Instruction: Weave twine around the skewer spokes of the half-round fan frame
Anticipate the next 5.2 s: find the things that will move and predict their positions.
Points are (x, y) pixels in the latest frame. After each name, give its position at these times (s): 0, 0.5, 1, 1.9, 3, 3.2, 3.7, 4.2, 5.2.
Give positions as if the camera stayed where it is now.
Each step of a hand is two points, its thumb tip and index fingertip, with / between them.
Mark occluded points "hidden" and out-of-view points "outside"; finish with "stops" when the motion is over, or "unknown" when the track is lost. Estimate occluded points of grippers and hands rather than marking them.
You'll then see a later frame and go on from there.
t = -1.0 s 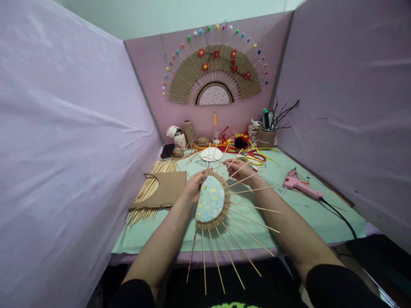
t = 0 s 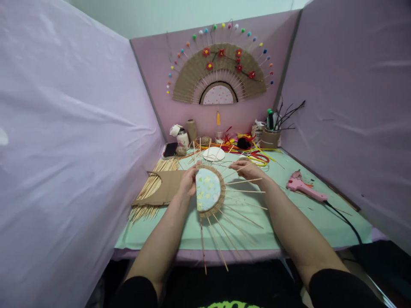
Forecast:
jute twine: (231, 166) (230, 177) (232, 175) (242, 157) (225, 178) (225, 177) (224, 176) (226, 177) (229, 179)
right hand: (230, 166)/(231, 168) (230, 180)/(232, 180) (232, 178)/(234, 178) (246, 148)/(245, 151) (223, 183)/(220, 183) (220, 181)/(217, 179) (220, 179)/(220, 175) (224, 185)/(218, 179) (228, 185)/(219, 182)

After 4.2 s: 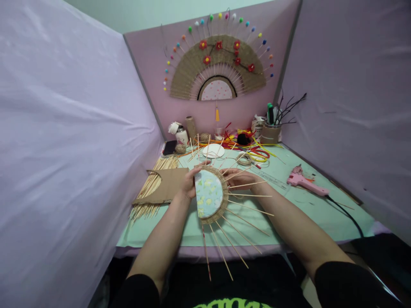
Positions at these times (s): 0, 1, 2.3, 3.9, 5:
half-round fan frame with skewer spokes: (211, 193) (210, 191) (195, 182) (201, 174) (191, 175)
jute twine: (225, 174) (228, 176) (240, 160) (221, 171) (228, 168)
left hand: (203, 168)/(209, 161) (203, 180)/(213, 169) (187, 171)/(195, 161) (195, 170)/(197, 158) (183, 169)/(190, 159)
right hand: (224, 182)/(217, 176) (227, 182)/(219, 179) (249, 145)/(251, 150) (218, 171)/(217, 169) (230, 164)/(232, 165)

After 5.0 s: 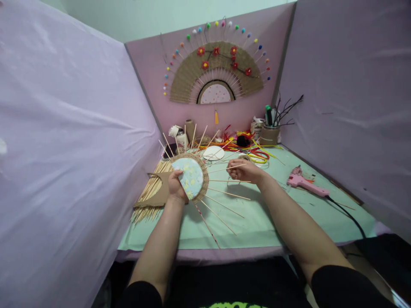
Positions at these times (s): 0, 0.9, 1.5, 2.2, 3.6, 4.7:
half-round fan frame with skewer spokes: (191, 177) (183, 172) (196, 176) (209, 172) (187, 169) (181, 168)
jute twine: (228, 170) (221, 180) (217, 174) (229, 174) (219, 179) (234, 159)
left hand: (184, 171)/(190, 161) (176, 169)/(178, 159) (190, 172)/(194, 161) (204, 175)/(208, 165) (185, 171)/(190, 157) (181, 170)/(182, 158)
right hand: (230, 166)/(231, 167) (220, 179)/(223, 183) (219, 172)/(213, 169) (219, 170)/(216, 167) (218, 175)/(217, 177) (240, 152)/(242, 149)

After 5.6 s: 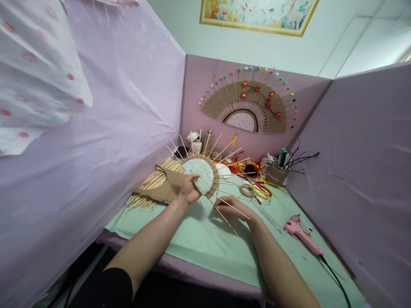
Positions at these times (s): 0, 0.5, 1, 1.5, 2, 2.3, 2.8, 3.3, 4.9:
jute twine: (217, 202) (225, 189) (226, 188) (225, 189) (243, 188) (248, 187) (241, 191) (216, 205) hidden
left hand: (200, 176)/(206, 167) (205, 175)/(209, 169) (212, 184)/(214, 174) (208, 180)/(216, 175) (205, 177)/(210, 169) (205, 177)/(208, 168) (204, 176)/(207, 167) (208, 177)/(218, 174) (198, 173)/(207, 168)
right hand: (215, 208)/(214, 209) (223, 189)/(222, 182) (224, 189)/(222, 185) (223, 192)/(227, 189) (244, 187)/(247, 187) (253, 186)/(253, 187) (243, 192)/(240, 190) (215, 208)/(214, 213) unknown

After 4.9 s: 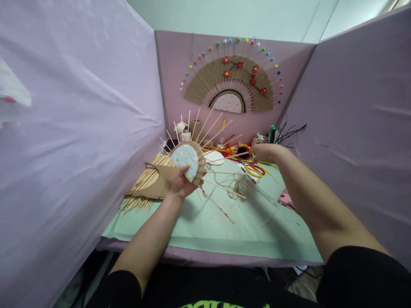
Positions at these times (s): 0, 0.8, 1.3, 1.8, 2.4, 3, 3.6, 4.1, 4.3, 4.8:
half-round fan frame with skewer spokes: (187, 162) (186, 159) (189, 161) (183, 159) (188, 161) (196, 164) (193, 163) (190, 161) (192, 162) (208, 172)
jute twine: hidden (215, 185) (212, 186) (237, 181) (204, 194) (227, 180) (230, 179) (243, 181) (246, 178) (239, 177)
left hand: (189, 165)/(198, 158) (195, 163)/(201, 157) (197, 165)/(205, 160) (194, 163)/(196, 154) (198, 163)/(201, 158) (204, 169)/(211, 164) (202, 167)/(208, 163) (199, 166)/(203, 162) (201, 167)/(205, 163) (210, 178)/(217, 175)

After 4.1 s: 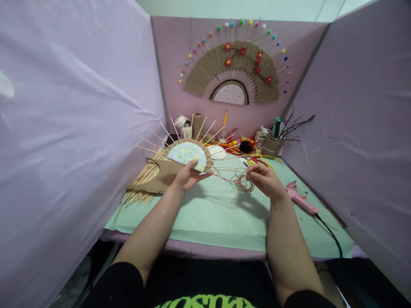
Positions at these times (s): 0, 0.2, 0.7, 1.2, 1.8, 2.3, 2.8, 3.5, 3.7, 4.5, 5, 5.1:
half-round fan frame with skewer spokes: (189, 156) (191, 156) (208, 166) (206, 166) (195, 159) (201, 163) (204, 165) (210, 169) (217, 175) (206, 167) stops
jute twine: (244, 175) (247, 172) (240, 171) (241, 171) (244, 170) (249, 171) (248, 172) (240, 171) (240, 170) (243, 170) (255, 170) (254, 169)
left hand: (199, 161)/(203, 156) (200, 161)/(204, 157) (210, 173)/(218, 169) (210, 176)/(219, 170) (201, 166)/(209, 159) (204, 171)/(213, 165) (206, 173)/(215, 167) (207, 176)/(220, 170) (212, 184)/(226, 173) (205, 175)/(219, 167) stops
right hand: (250, 173)/(250, 171) (254, 169)/(254, 167) (239, 165)/(239, 167) (240, 164)/(240, 166) (245, 164)/(246, 163) (251, 163)/(255, 161) (259, 159)/(261, 158) (245, 165)/(249, 160) (243, 165)/(247, 161) (249, 162)/(252, 160) (265, 159)/(269, 158) (261, 159)/(266, 158)

